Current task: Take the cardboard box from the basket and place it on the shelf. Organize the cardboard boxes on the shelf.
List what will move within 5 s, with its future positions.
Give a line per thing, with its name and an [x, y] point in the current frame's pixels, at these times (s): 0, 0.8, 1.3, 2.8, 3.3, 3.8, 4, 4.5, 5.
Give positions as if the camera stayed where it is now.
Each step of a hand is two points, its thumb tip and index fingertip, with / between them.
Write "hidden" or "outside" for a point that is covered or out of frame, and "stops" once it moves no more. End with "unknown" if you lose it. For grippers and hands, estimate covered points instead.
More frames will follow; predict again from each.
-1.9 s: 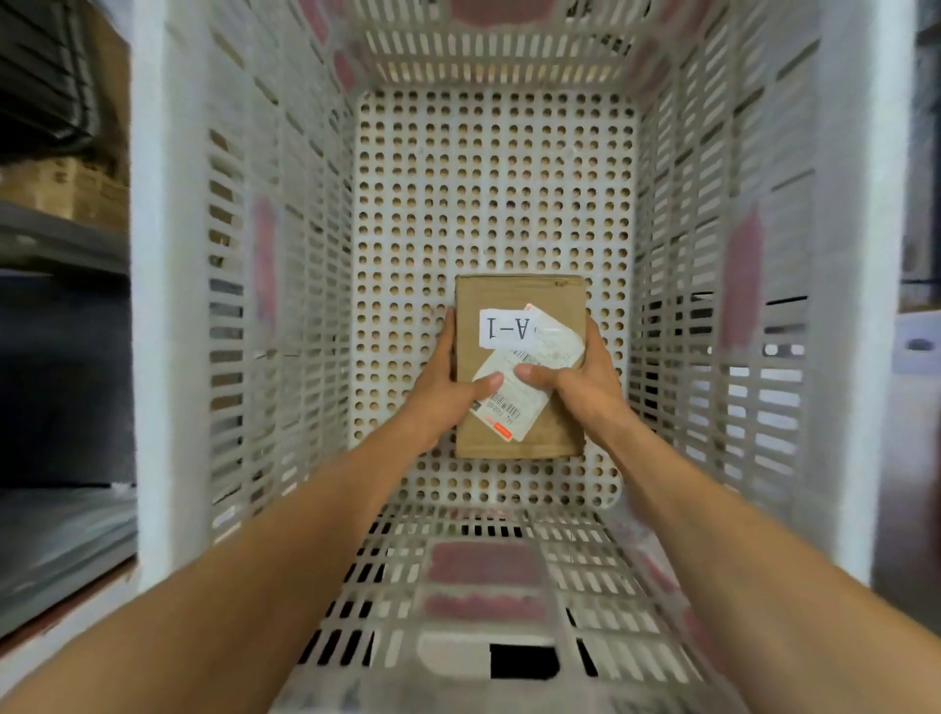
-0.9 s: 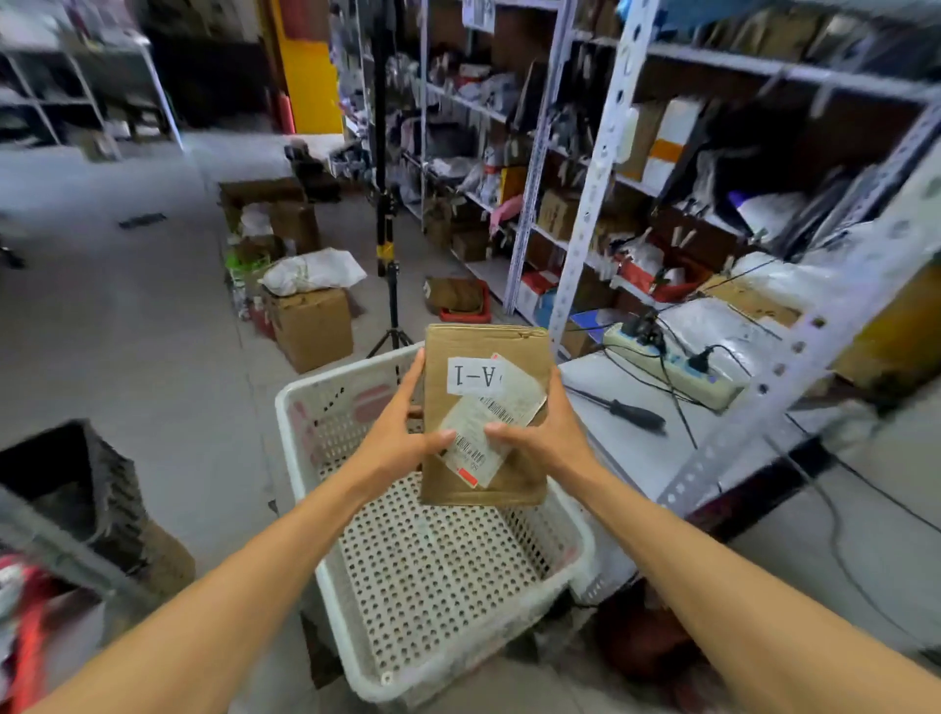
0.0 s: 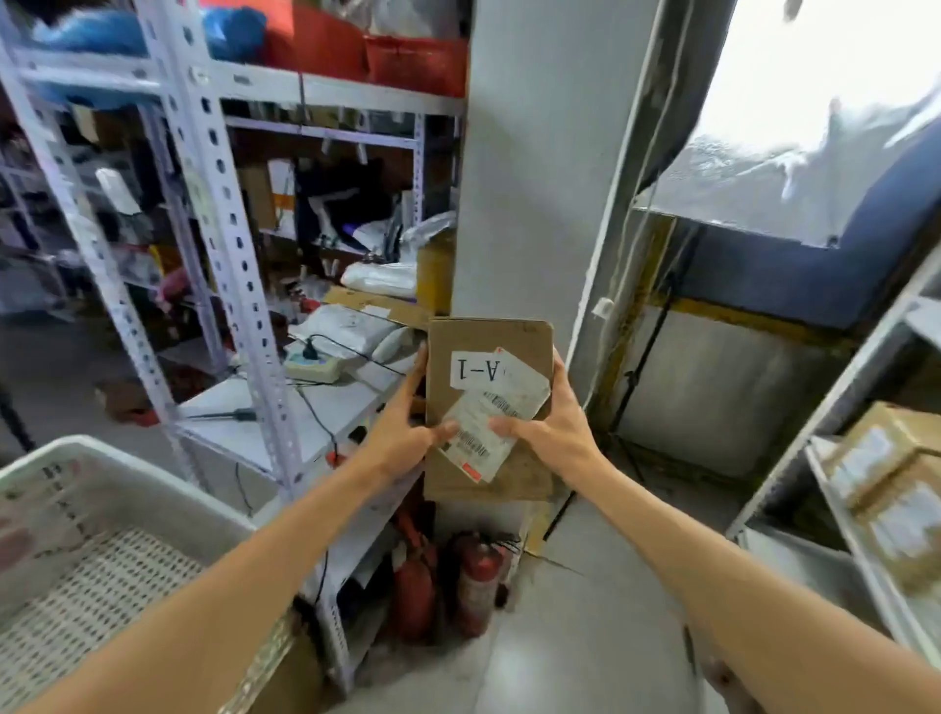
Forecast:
cardboard box with upside-down A-1 label: [490, 409] [828, 303] [936, 272] outside outside hidden hidden hidden hidden
left hand: [459, 425]/[427, 345] [787, 333]/[791, 250] [892, 295]/[897, 225] outside outside outside outside unknown
right hand: [489, 422]/[540, 341] [821, 340]/[923, 293] [925, 299]/outside outside outside outside unknown

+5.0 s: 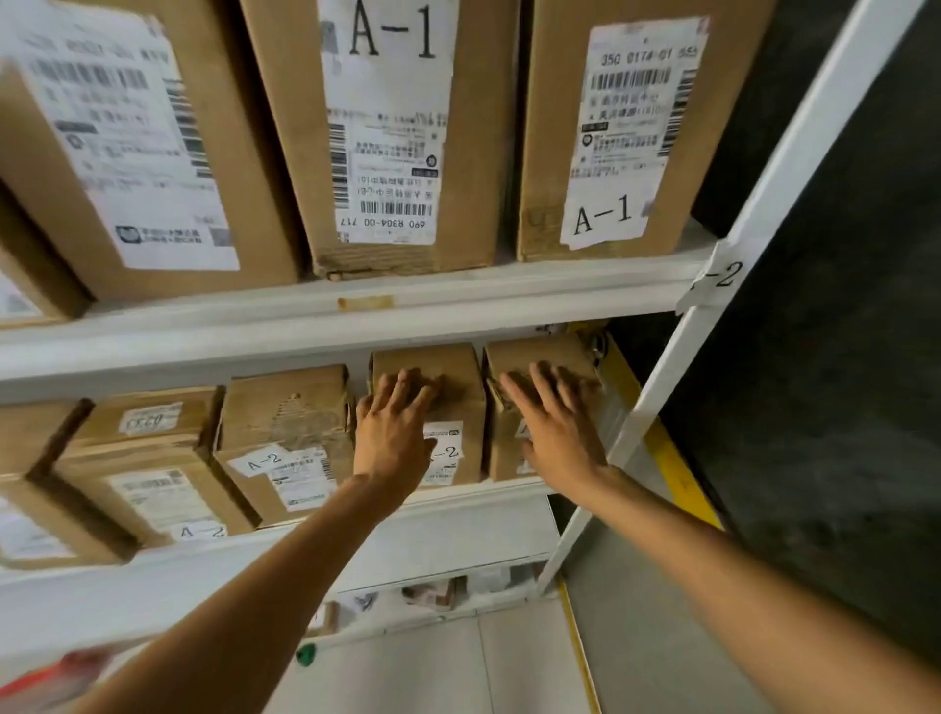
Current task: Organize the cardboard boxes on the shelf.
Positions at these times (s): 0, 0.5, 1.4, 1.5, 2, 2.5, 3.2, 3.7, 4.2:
A-2 cardboard box with worn taped top: [541, 400] [581, 396] [586, 408] stops
A-2 cardboard box with taped top: [429, 415] [459, 416] stops
cardboard box with tilted A-2 sticker: [288, 442] [288, 442] [305, 444] [310, 442] [331, 435] [347, 430] [365, 436] stops
A-2 cardboard box with 0233 sticker: [159, 468] [159, 468] [177, 464] [182, 462] [209, 455] [215, 451] [229, 454] stops
cardboard box with upside-down A-2 label: [44, 486] [44, 486] [44, 486] [44, 486] [44, 486] [44, 486] [20, 491] [71, 478] [64, 480]
left hand: [434, 437]/[436, 373] [448, 438]/[445, 364] [181, 474]/[175, 409] [186, 468]/[181, 406] [214, 458]/[204, 395] [201, 471]/[193, 392] outside outside outside
right hand: [529, 434]/[512, 368] [517, 446]/[502, 368] [333, 463]/[250, 405] [330, 463]/[255, 405] [343, 462]/[276, 397] [296, 477]/[279, 391] outside [66, 477]/outside outside

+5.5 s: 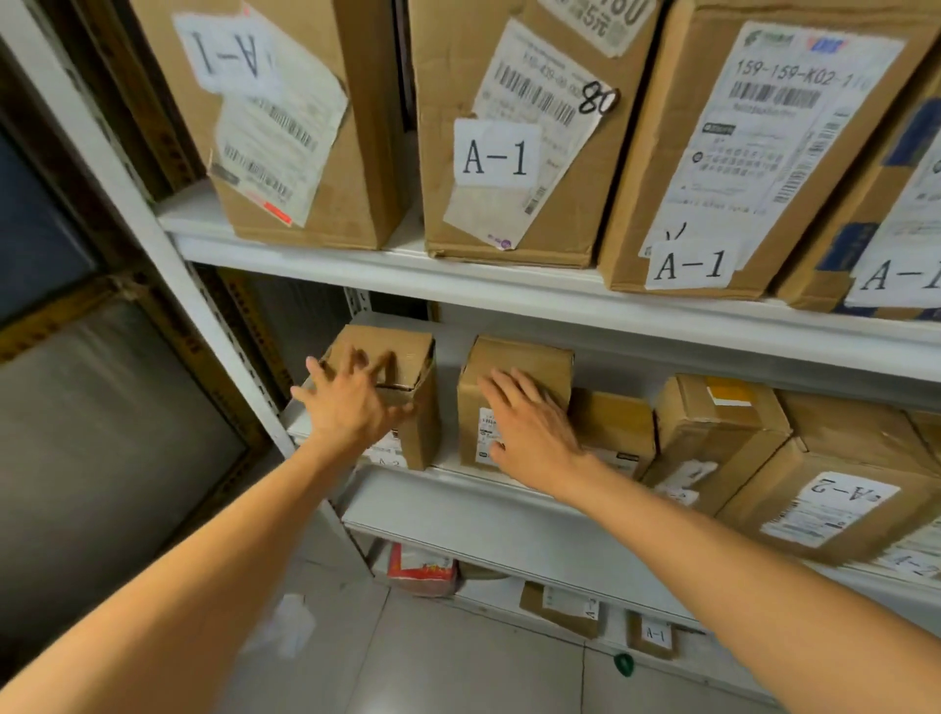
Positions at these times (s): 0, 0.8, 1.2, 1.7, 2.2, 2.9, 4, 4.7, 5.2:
small yellowish A-2 cardboard box: [613, 434] [604, 453] stops
cardboard box with loose top flap: [382, 397] [410, 390] [425, 409] stops
left hand: [418, 403]/[385, 346] [464, 396]/[450, 355] [618, 425]/[612, 383] outside outside outside unknown
right hand: [491, 436]/[479, 367] [521, 439]/[498, 368] [647, 443]/[637, 389] outside outside outside unknown

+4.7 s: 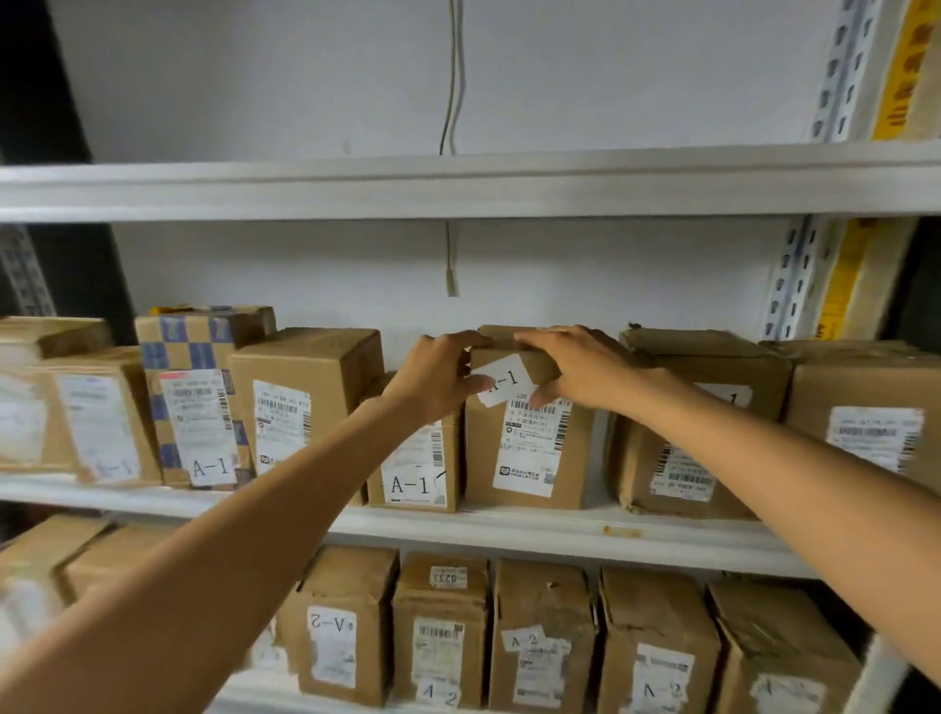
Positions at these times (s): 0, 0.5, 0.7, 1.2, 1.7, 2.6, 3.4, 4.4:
A-1 cardboard box with check-marked label: [106, 420] [106, 420] [106, 420] [106, 420] [106, 420] [139, 417] [116, 418] [116, 418]
blue checkered cardboard box: [198, 397] [198, 397] [198, 397] [198, 397] [198, 397] [217, 401] [197, 393] [197, 393]
large A-1 cardboard box: [301, 405] [301, 405] [301, 405] [334, 413] [334, 401] stops
small A-1 cardboard box: [415, 449] [415, 449] [414, 446] [451, 441] [448, 460] [448, 460] hidden hidden
cardboard box with tilted A-1 sticker: [529, 423] [563, 411] [563, 411] [563, 411] [563, 411] [563, 411] hidden hidden
left hand: [489, 380]/[490, 342] [441, 351]/[434, 290] [326, 409]/[334, 314] [354, 403]/[361, 324] [193, 305]/[192, 267] [134, 397]/[152, 344] outside outside
right hand: [528, 405]/[514, 331] [457, 370]/[458, 316] [385, 444]/[385, 378] [427, 456]/[426, 382] [278, 348]/[299, 295] [196, 362]/[183, 316] outside outside

